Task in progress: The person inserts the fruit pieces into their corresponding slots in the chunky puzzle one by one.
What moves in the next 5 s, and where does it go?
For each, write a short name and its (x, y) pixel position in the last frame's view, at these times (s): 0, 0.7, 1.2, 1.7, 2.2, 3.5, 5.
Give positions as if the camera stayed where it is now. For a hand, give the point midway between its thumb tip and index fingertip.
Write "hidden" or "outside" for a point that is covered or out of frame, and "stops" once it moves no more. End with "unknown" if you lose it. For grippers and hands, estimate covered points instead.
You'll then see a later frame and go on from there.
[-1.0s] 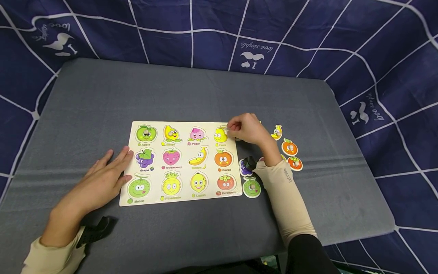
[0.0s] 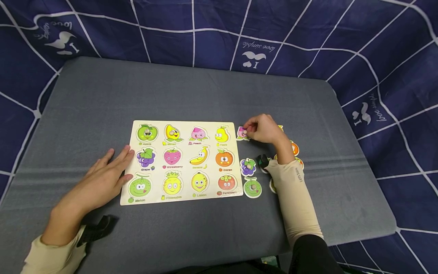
pink peach puzzle piece: (243, 133) (243, 133) (243, 132) (245, 132) (238, 131) (217, 132) (198, 132)
right hand: (245, 131) (243, 133) (245, 133) (247, 132) (239, 131) (216, 132) (197, 133)

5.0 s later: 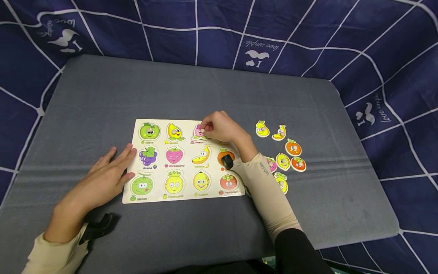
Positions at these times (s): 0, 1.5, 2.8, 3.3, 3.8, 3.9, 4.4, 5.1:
right hand: (200, 132) (201, 131) (228, 128) (239, 127) (247, 127) (249, 127) (260, 126) (264, 128)

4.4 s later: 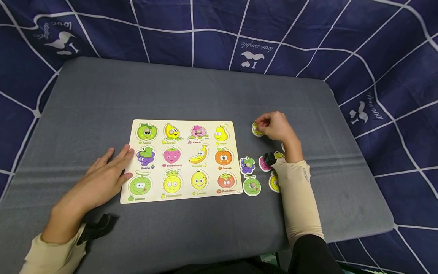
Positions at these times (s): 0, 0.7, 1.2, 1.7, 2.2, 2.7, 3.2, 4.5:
yellow pear puzzle piece: (258, 129) (258, 128) (258, 128) (258, 128) (258, 128) (257, 127) (252, 128) (237, 129)
right hand: (256, 125) (261, 127) (260, 128) (260, 129) (261, 129) (260, 128) (255, 129) (238, 131)

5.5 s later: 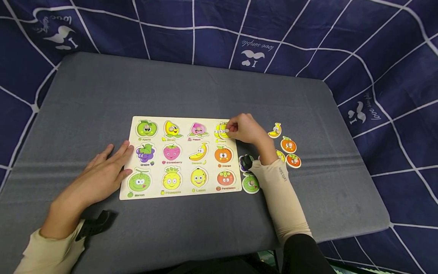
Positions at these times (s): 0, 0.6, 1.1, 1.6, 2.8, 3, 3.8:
right hand: (224, 131) (220, 131) (220, 132) (220, 131) (231, 134) (233, 136) (240, 147)

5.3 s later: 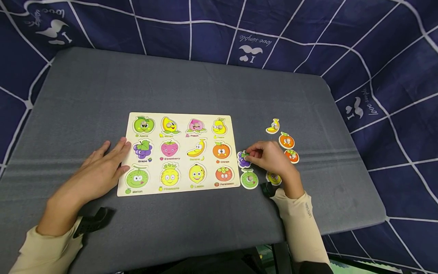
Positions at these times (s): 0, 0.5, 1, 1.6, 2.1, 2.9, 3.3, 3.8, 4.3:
purple grape puzzle piece: (244, 159) (243, 159) (244, 159) (244, 159) (245, 157) (244, 156) (242, 154) (238, 152) (231, 153)
right hand: (244, 157) (245, 160) (244, 162) (244, 162) (245, 159) (246, 157) (244, 156) (239, 154) (231, 153)

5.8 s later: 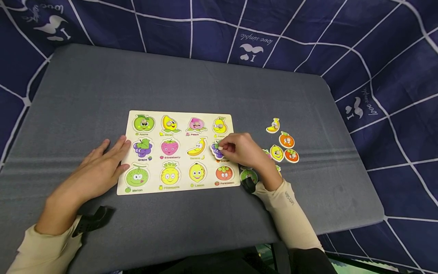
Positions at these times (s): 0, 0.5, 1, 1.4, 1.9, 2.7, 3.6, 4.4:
purple grape puzzle piece: (218, 151) (212, 151) (205, 151) (202, 153) (197, 152) (190, 151) (180, 152) (172, 152)
right hand: (218, 150) (213, 150) (205, 151) (201, 151) (198, 151) (189, 151) (180, 152) (171, 151)

